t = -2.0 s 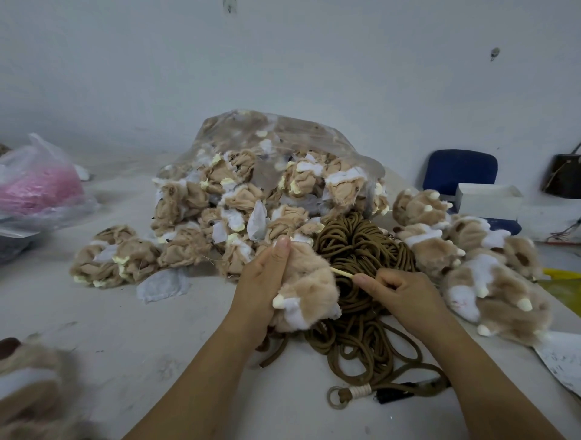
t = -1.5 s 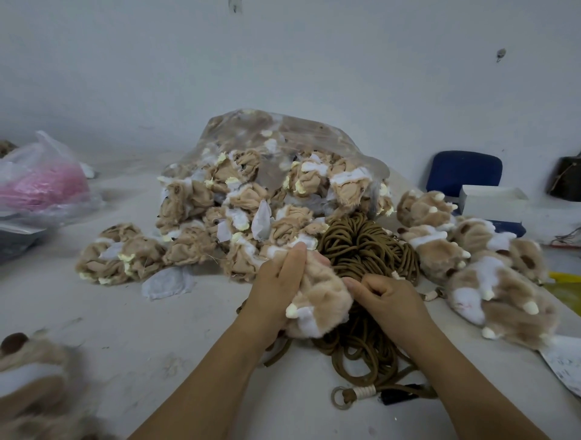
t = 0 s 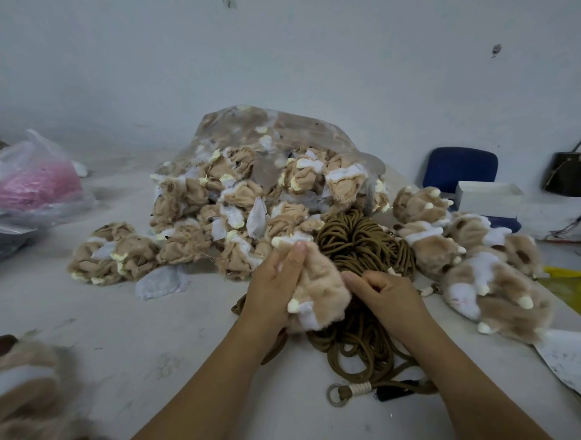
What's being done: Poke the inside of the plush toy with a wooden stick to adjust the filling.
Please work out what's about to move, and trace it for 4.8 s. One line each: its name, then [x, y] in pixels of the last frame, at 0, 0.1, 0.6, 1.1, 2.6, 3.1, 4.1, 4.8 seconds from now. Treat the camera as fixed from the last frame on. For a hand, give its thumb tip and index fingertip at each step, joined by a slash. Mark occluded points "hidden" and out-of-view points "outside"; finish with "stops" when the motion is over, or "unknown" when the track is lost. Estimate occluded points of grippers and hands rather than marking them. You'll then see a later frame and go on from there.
tan and white plush toy: [314, 286] [309, 283] [316, 293] [305, 279] [302, 280] [313, 287] [319, 281] [318, 294]
left hand: [300, 243]/[317, 253] [290, 236]/[308, 238] [307, 236]/[331, 252] [277, 228]/[303, 227] [270, 230]/[279, 260] [277, 233]/[293, 266] [286, 235]/[305, 252] [288, 239]/[312, 258]
right hand: [345, 278]/[376, 302] [349, 276]/[383, 300] [344, 278]/[371, 302] [347, 274]/[381, 299] [350, 272]/[380, 295] [340, 276]/[365, 303] [338, 280]/[346, 304] [343, 278]/[377, 303]

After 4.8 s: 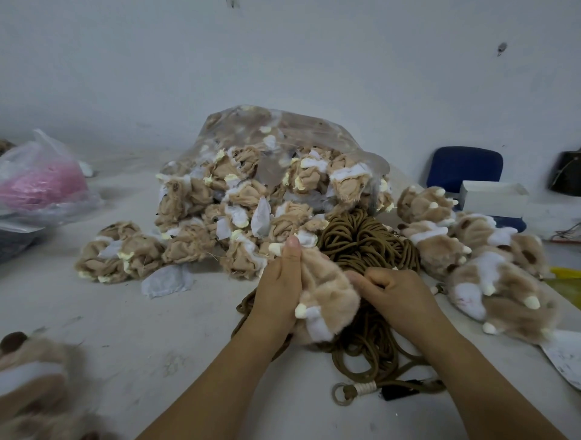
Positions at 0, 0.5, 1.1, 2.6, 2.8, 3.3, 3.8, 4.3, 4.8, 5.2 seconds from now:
tan and white plush toy: [323, 294] [317, 282] [321, 287] [311, 274] [307, 270] [318, 275] [306, 284] [312, 276] [326, 277] [313, 274]
left hand: [293, 238]/[317, 257] [303, 236]/[302, 247] [306, 239]/[321, 255] [298, 233]/[308, 238] [288, 231]/[304, 232] [307, 238]/[324, 247] [265, 221]/[307, 239] [291, 238]/[307, 243] [301, 245]/[319, 250] [281, 240]/[299, 242]
right hand: [349, 277]/[382, 303] [353, 273]/[385, 299] [346, 276]/[368, 302] [356, 269]/[386, 297] [353, 269]/[384, 298] [351, 274]/[371, 299] [354, 279]/[389, 301] [353, 271]/[381, 298] [346, 271]/[359, 301] [344, 274]/[365, 304]

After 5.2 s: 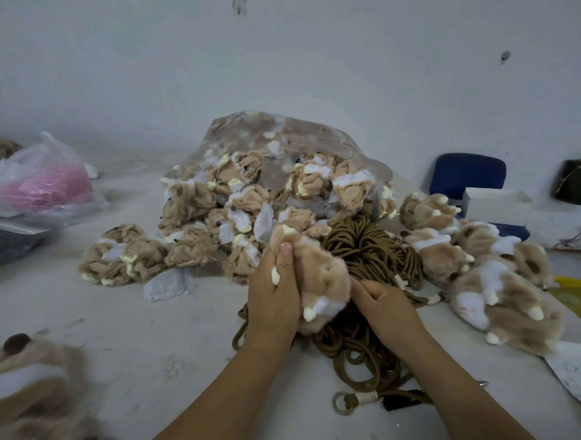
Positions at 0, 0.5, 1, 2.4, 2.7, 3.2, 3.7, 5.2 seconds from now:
tan and white plush toy: [315, 279] [325, 283] [314, 299] [311, 297] [314, 300] [318, 300] [321, 294] [318, 295]
left hand: [284, 246]/[301, 247] [304, 250]/[319, 261] [286, 238]/[304, 257] [271, 238]/[296, 249] [283, 240]/[304, 255] [279, 243]/[308, 251] [276, 243]/[303, 241] [288, 238]/[316, 250]
right hand: [346, 280]/[367, 311] [350, 276]/[367, 307] [351, 280]/[375, 305] [345, 282]/[371, 305] [348, 284]/[372, 308] [339, 285]/[354, 312] [339, 284]/[346, 309] [351, 281]/[370, 311]

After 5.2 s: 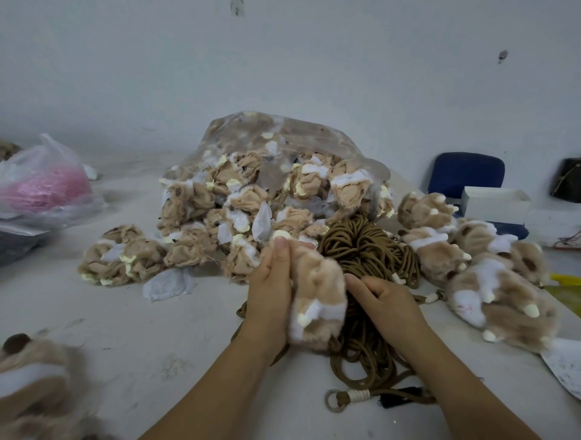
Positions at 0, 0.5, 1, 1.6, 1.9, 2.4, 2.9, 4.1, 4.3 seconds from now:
tan and white plush toy: [315, 294] [303, 291] [297, 291] [293, 257] [296, 261] [308, 284] [303, 274] [310, 281] [304, 271]
thin wooden stick: hidden [343, 275] [334, 275] [336, 260] [339, 268] [335, 280] [341, 270] [355, 267] [345, 267]
left hand: [285, 237]/[313, 249] [284, 236]/[300, 242] [272, 241]/[284, 241] [306, 251]/[291, 252] [305, 248]/[297, 242] [324, 257]/[320, 287] [303, 248]/[307, 252] [298, 252]/[310, 254] [287, 246]/[302, 253]
right hand: [348, 279]/[367, 309] [354, 277]/[382, 307] [347, 281]/[378, 305] [356, 272]/[387, 301] [360, 278]/[391, 304] [346, 284]/[381, 308] [351, 277]/[385, 303] [363, 272]/[392, 298] [357, 275]/[388, 302]

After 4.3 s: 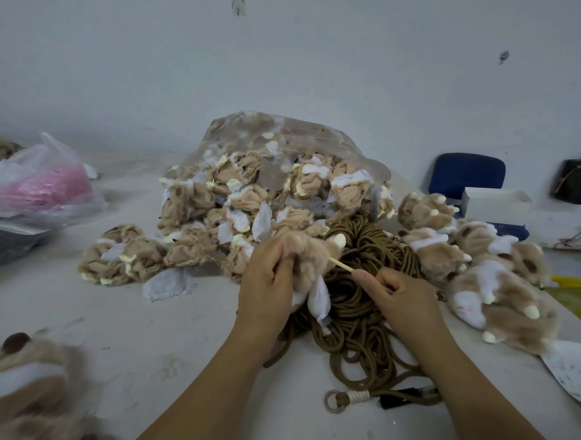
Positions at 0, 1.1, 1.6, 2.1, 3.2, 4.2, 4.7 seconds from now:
tan and white plush toy: [303, 270] [317, 278] [314, 276] [304, 271] [308, 285] [304, 287] [311, 295]
thin wooden stick: [345, 267] [342, 266] [336, 270] [326, 271] [336, 273] [327, 276] [328, 277]
left hand: [287, 245]/[302, 252] [307, 240]/[314, 261] [297, 234]/[320, 234] [276, 235]/[295, 226] [283, 238]/[312, 251] [275, 237]/[306, 251] [287, 231]/[323, 260]
right hand: [357, 275]/[387, 302] [353, 275]/[383, 301] [345, 276]/[372, 303] [337, 278]/[365, 304] [347, 280]/[380, 305] [337, 283]/[370, 306] [338, 282]/[368, 306]

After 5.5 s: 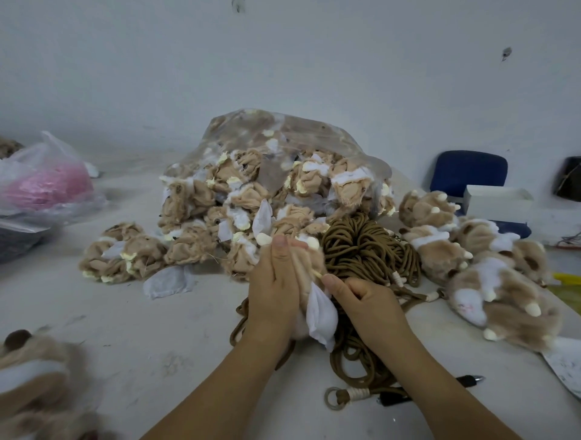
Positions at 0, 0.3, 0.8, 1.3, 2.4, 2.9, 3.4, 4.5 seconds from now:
tan and white plush toy: [306, 285] [300, 288] [304, 295] [308, 302] [354, 277] [353, 276] [341, 271] [343, 275]
thin wooden stick: [319, 275] [318, 275] [349, 243] [316, 245] [398, 213] [389, 214] [396, 218] [396, 214]
left hand: [274, 237]/[300, 250] [262, 242]/[291, 245] unknown
right hand: [326, 282]/[354, 311] [328, 283]/[360, 310] [372, 262]/[389, 292] [315, 285]/[316, 280] [366, 251]/[365, 252] [368, 247]/[374, 253] [357, 257]/[352, 261] [347, 257]/[340, 256]

